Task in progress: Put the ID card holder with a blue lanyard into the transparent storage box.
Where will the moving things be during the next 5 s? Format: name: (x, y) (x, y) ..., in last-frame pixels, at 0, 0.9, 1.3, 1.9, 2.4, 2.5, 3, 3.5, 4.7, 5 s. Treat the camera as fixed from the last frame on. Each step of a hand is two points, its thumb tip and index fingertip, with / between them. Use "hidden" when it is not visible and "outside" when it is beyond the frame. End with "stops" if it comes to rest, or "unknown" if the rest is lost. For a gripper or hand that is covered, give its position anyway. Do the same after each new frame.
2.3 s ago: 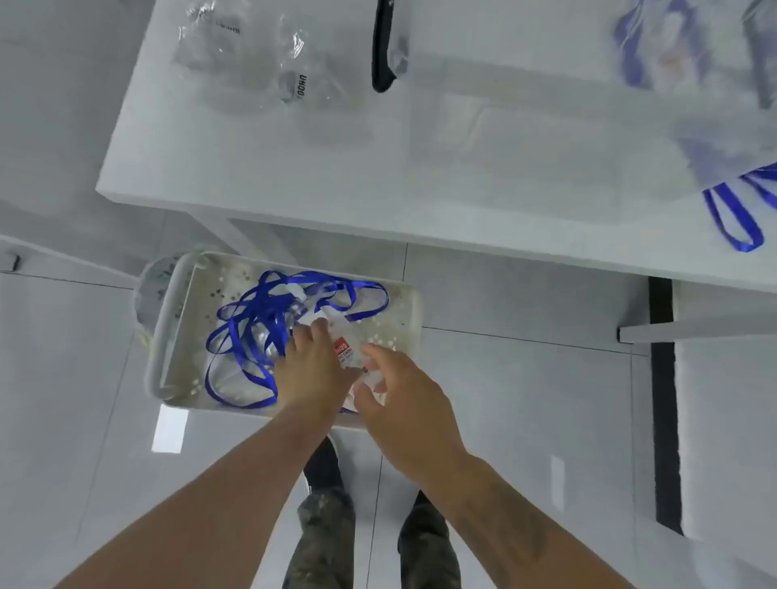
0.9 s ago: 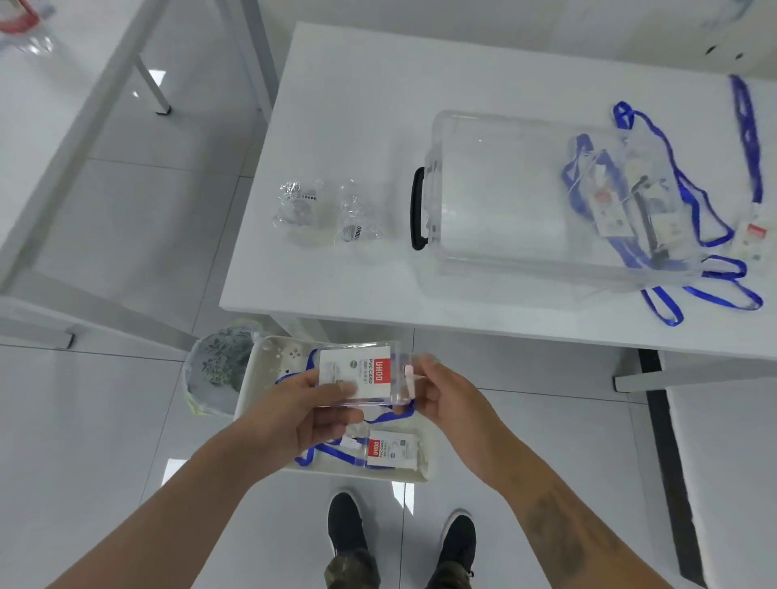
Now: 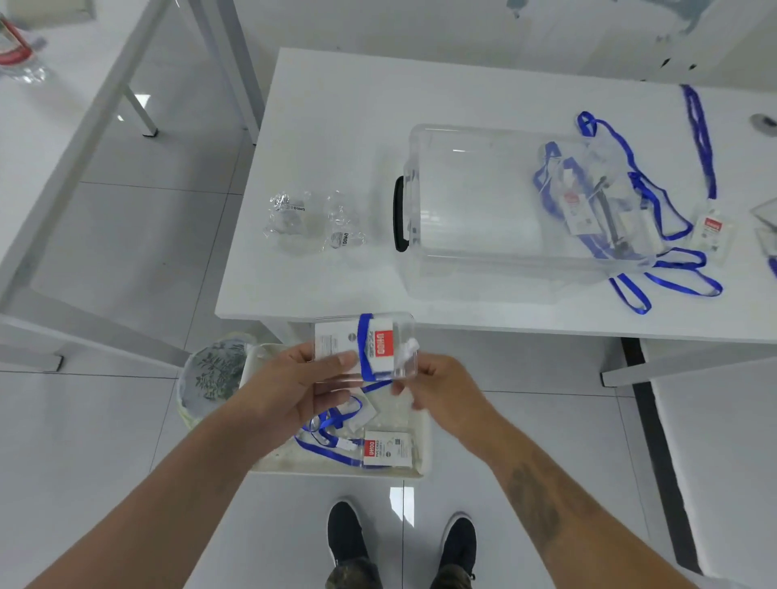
ID card holder with blue lanyard: (362, 349) (344, 356) (380, 340) (501, 216) (489, 248) (491, 249) (495, 234) stops
left hand: (356, 359)/(362, 350) (331, 359)/(327, 356) (364, 344)/(368, 322) (475, 179)/(497, 177) (466, 230)/(464, 235) (469, 231)/(466, 236) (491, 203)/(486, 208) (500, 167)/(501, 135) (328, 431)/(334, 414) (329, 432)/(334, 417)
right hand: (391, 366)/(382, 382) (366, 387)/(349, 386) (395, 291)/(401, 287) (533, 163)/(528, 166) (527, 211)/(530, 204) (528, 214)/(534, 208) (522, 183)/(519, 181) (512, 187)/(526, 145) (362, 452)/(363, 421) (370, 445)/(369, 420)

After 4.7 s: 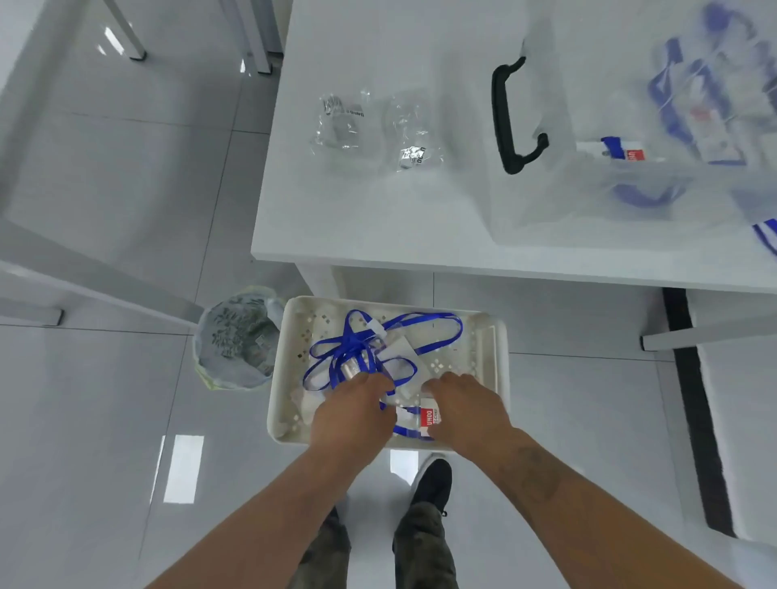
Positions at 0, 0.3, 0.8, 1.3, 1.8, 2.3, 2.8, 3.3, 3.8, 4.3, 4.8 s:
ID card holder with blue lanyard: (431, 417) (433, 423) (412, 364) (413, 355) (408, 378) (389, 355) (405, 328) (431, 364) (702, 122) (642, 168) (623, 153)
left hand: (389, 400)/(392, 380) (386, 402)/(389, 384) (390, 367)/(372, 364) (393, 349)/(397, 348) (391, 356)/(390, 360) (368, 348)/(365, 360) (391, 332)/(394, 331) (399, 349)/(398, 356) (653, 48)/(674, 61) (609, 144)/(602, 153) (591, 181)/(595, 178)
right hand: (424, 424)/(422, 388) (429, 415)/(427, 387) (433, 372)/(430, 365) (410, 373)/(420, 346) (431, 312)/(425, 311) (402, 400)/(397, 414) (440, 376)/(433, 405) (452, 339)/(490, 332) outside (675, 126)/(662, 129) (664, 155)/(667, 142)

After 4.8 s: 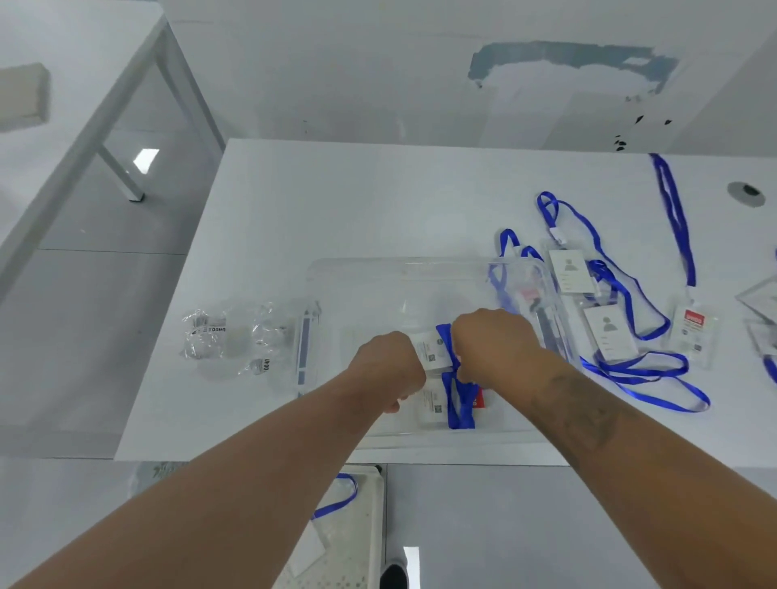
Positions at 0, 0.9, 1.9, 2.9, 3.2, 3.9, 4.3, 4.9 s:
ID card holder with blue lanyard: (308, 549) (308, 549) (273, 565) (218, 538) (230, 575) outside outside (391, 380)
left hand: (409, 381)/(408, 382) (145, 570)/(163, 540) outside/(264, 535) (189, 541)/(197, 551) outside/(191, 582) outside outside (320, 388)/(333, 379)
right hand: (465, 359)/(466, 348) (206, 577)/(184, 576) (285, 538)/(283, 547) (189, 575)/(181, 572) (227, 533)/(215, 535) outside outside (383, 370)/(387, 359)

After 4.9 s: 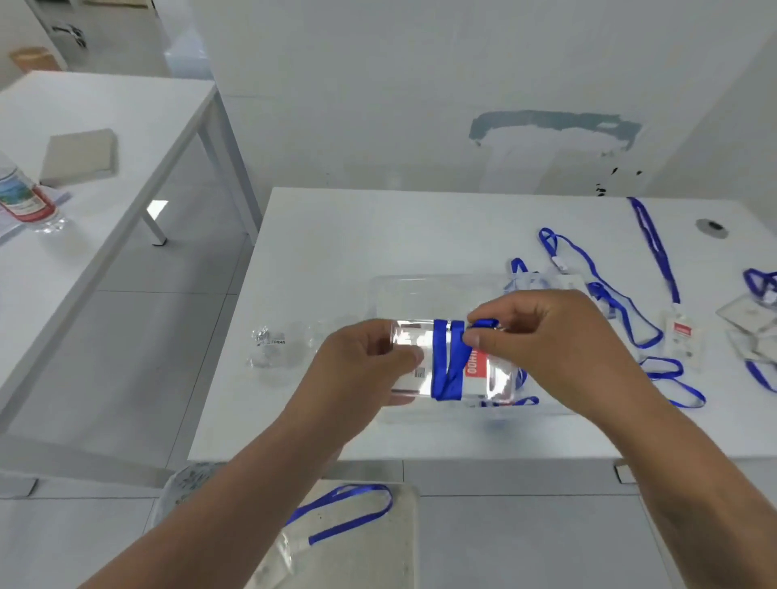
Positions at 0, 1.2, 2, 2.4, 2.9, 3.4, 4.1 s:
ID card holder with blue lanyard: (452, 362) (442, 359) (429, 357) stops
ID card holder with blue lanyard: (274, 563) hidden hidden (286, 548) (286, 569) (298, 532) (281, 504)
left hand: (415, 352)/(424, 346) (447, 326)/(433, 318) (256, 519)/(267, 505) (266, 569)/(269, 524) (265, 574)/(271, 519) (280, 531)/(281, 529) (272, 480)/(276, 480)
right hand: (465, 334)/(468, 326) (448, 324)/(446, 315) (315, 538)/(307, 540) (276, 551)/(289, 515) (286, 554)/(295, 533) (328, 520)/(331, 518) (297, 488)/(280, 493)

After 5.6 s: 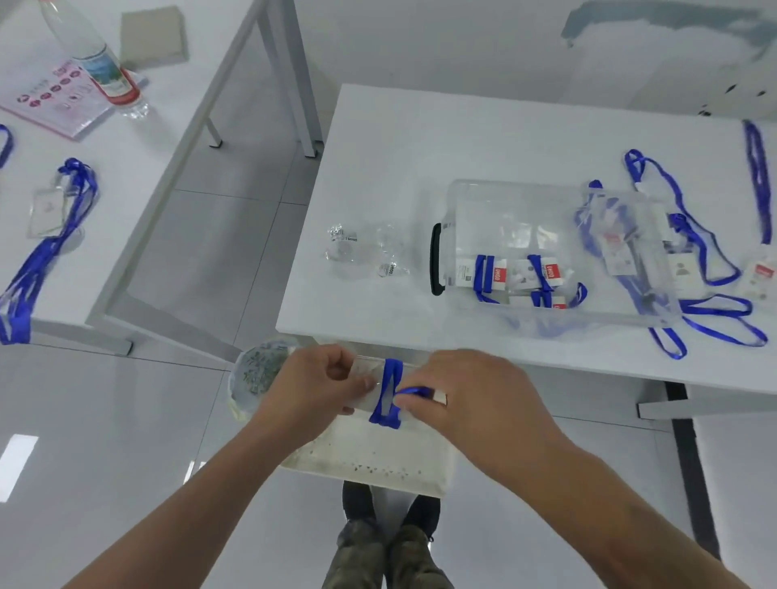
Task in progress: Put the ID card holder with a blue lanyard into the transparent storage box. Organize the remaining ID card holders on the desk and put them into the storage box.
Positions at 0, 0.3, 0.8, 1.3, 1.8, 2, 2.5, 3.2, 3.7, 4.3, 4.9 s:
ID card holder with blue lanyard: (388, 391) (405, 369) (527, 261) (500, 303) (493, 306) stops
ID card holder with blue lanyard: (761, 279) (761, 279) (761, 279) (761, 279) (761, 279) (761, 279) (761, 279) (761, 279) (775, 281) outside outside
left hand: (374, 375)/(365, 379) (384, 355)/(378, 355) (492, 231)/(512, 218) (493, 236)/(502, 241) (522, 227)/(522, 218) (550, 231)/(541, 209) (624, 266)/(617, 230) outside outside outside outside
right hand: (393, 387)/(397, 389) (415, 339)/(431, 331) (557, 231)/(553, 227) (517, 278)/(516, 282) (529, 265)/(527, 251) (584, 242)/(580, 215) (763, 293)/(762, 254) outside outside outside outside

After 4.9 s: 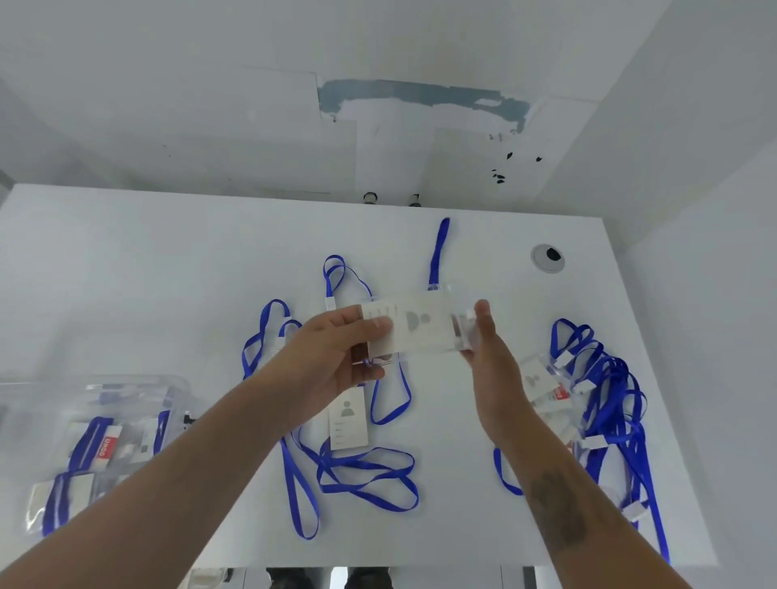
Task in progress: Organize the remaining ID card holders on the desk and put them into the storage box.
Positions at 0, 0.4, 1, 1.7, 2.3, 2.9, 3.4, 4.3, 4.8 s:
ID card holder with blue lanyard: (415, 324) (403, 291) (378, 330) (280, 383) (63, 455) (129, 443) (148, 437) stops
ID card holder with blue lanyard: (347, 417) (347, 417) (347, 417) (347, 417) (347, 417) (347, 417) (347, 417) (347, 421) (358, 365)
left hand: (388, 327)/(401, 321) (381, 293)/(390, 294) (354, 337)/(362, 328) (246, 388)/(257, 380) (18, 461)/(17, 451) (109, 441)/(89, 456) (43, 413)/(52, 400) (344, 409)/(325, 387) (348, 404)/(356, 381)
right hand: (475, 302)/(445, 321) (400, 344)/(385, 371) (406, 391)/(390, 416) (274, 483)/(301, 513) (45, 421)/(37, 413) (141, 440)/(141, 427) (278, 365)/(276, 359) (353, 388)/(354, 375) (384, 341)/(382, 345)

